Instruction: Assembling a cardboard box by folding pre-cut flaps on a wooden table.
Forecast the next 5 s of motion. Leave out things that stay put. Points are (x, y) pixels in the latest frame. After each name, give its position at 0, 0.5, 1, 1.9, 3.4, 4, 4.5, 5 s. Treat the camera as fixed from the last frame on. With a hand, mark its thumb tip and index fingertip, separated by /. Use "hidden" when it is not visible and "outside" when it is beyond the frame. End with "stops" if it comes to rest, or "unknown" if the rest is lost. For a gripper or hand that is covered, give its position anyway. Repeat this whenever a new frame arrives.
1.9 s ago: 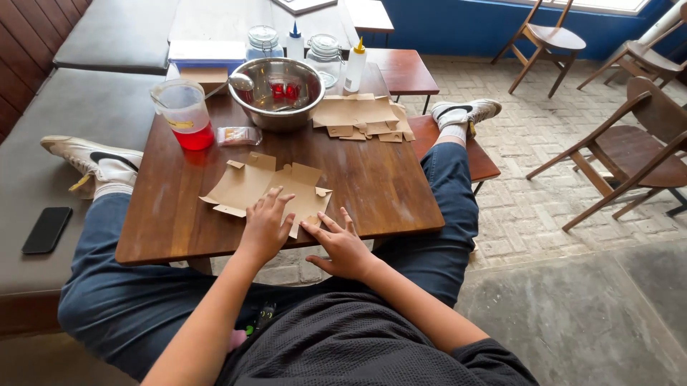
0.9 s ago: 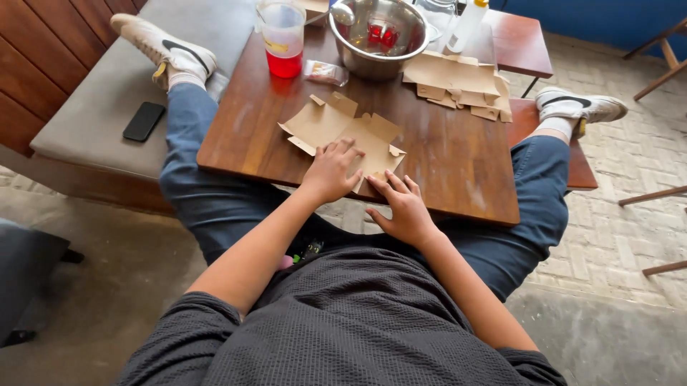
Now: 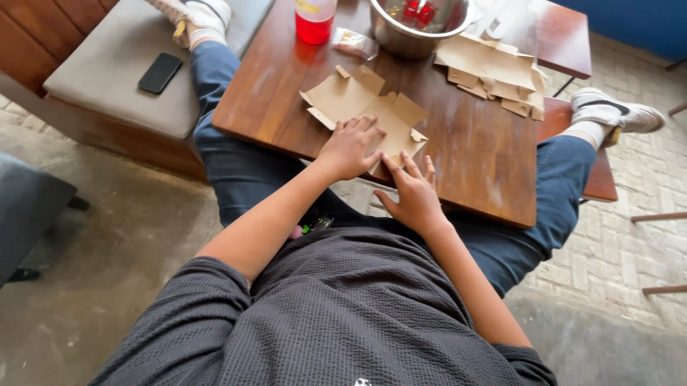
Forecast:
right hand: (375, 192)/(384, 155) (384, 198)/(393, 165) (369, 190)/(380, 151) (372, 187)/(380, 152) (385, 190)/(388, 167) (382, 188)/(383, 162) (392, 185)/(395, 180) (383, 185)/(386, 164)

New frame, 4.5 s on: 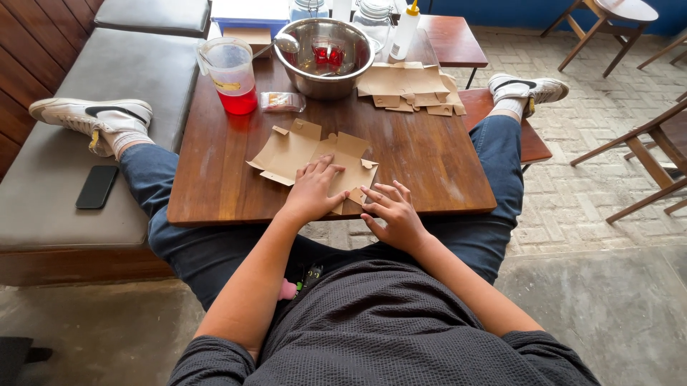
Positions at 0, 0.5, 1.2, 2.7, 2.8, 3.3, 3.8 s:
right hand: (362, 216)/(363, 210) (354, 219)/(350, 199) (359, 214)/(357, 205) (363, 208)/(363, 210) (363, 210)/(360, 210) (350, 212)/(345, 199) (366, 207)/(363, 208)

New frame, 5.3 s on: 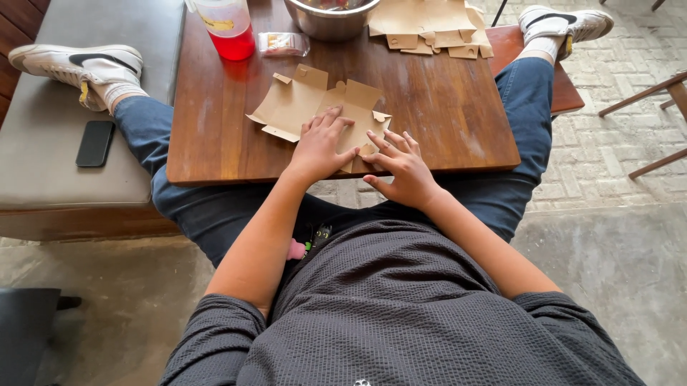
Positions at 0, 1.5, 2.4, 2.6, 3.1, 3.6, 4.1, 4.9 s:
left hand: (359, 150)/(352, 125) (375, 170)/(361, 152) (373, 180)/(366, 149) (373, 179)/(365, 149) (374, 179)/(365, 149) (380, 172)/(366, 148) (380, 163)/(369, 139) (343, 144)/(353, 121)
right hand: (363, 178)/(366, 161) (386, 132)/(386, 123) (373, 145)/(378, 112) (371, 145)/(373, 108) (377, 137)/(386, 102) (374, 139)/(369, 109) (384, 121)/(393, 87) (376, 111)/(370, 100)

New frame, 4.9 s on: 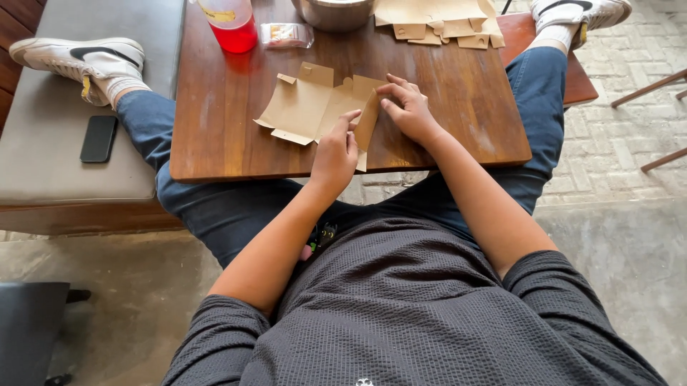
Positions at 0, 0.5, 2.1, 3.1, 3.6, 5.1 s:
brown pre-cut cardboard box blank: (320, 112) (327, 109) (327, 132) (333, 128) stops
left hand: (349, 137)/(359, 113) (358, 140)/(358, 134) outside (383, 147)/(369, 100) stops
right hand: (383, 103)/(376, 91) (378, 103)/(389, 90) (378, 138)/(375, 126) (392, 136)/(382, 120) (389, 137)/(390, 133) (386, 133)/(404, 136)

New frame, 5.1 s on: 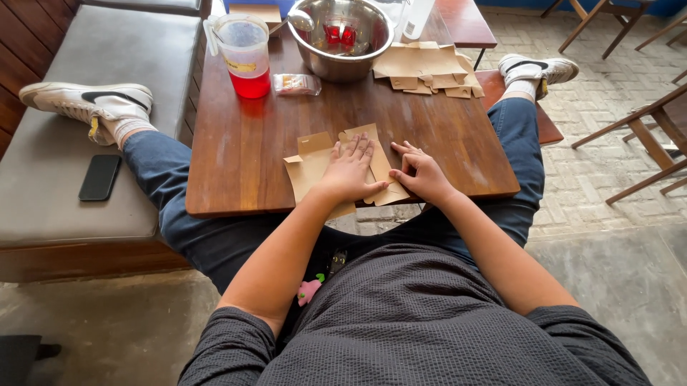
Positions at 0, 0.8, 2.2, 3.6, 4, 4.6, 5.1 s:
right hand: (390, 173)/(407, 175) (378, 143)/(393, 145) (378, 150)/(396, 149) (381, 156)/(402, 157) (376, 141)/(399, 144) (391, 179)/(412, 181) (391, 178)/(412, 180)

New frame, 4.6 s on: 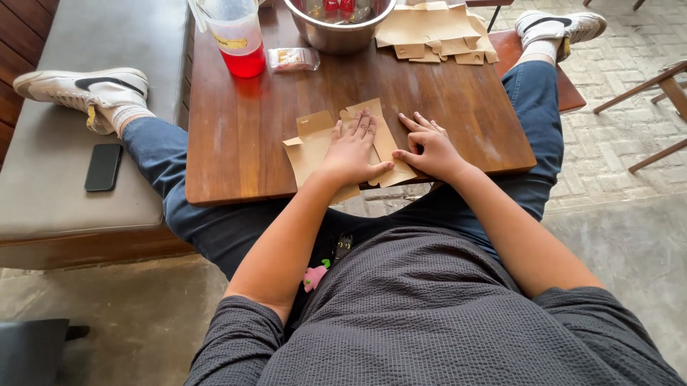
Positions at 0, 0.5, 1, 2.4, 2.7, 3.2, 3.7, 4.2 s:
right hand: (395, 154)/(417, 155) (395, 153)/(417, 155) (380, 125)/(400, 129) (390, 154)/(410, 157) (392, 155)/(412, 158) (392, 155)/(412, 159) (388, 146)/(407, 149) (377, 122)/(394, 126)

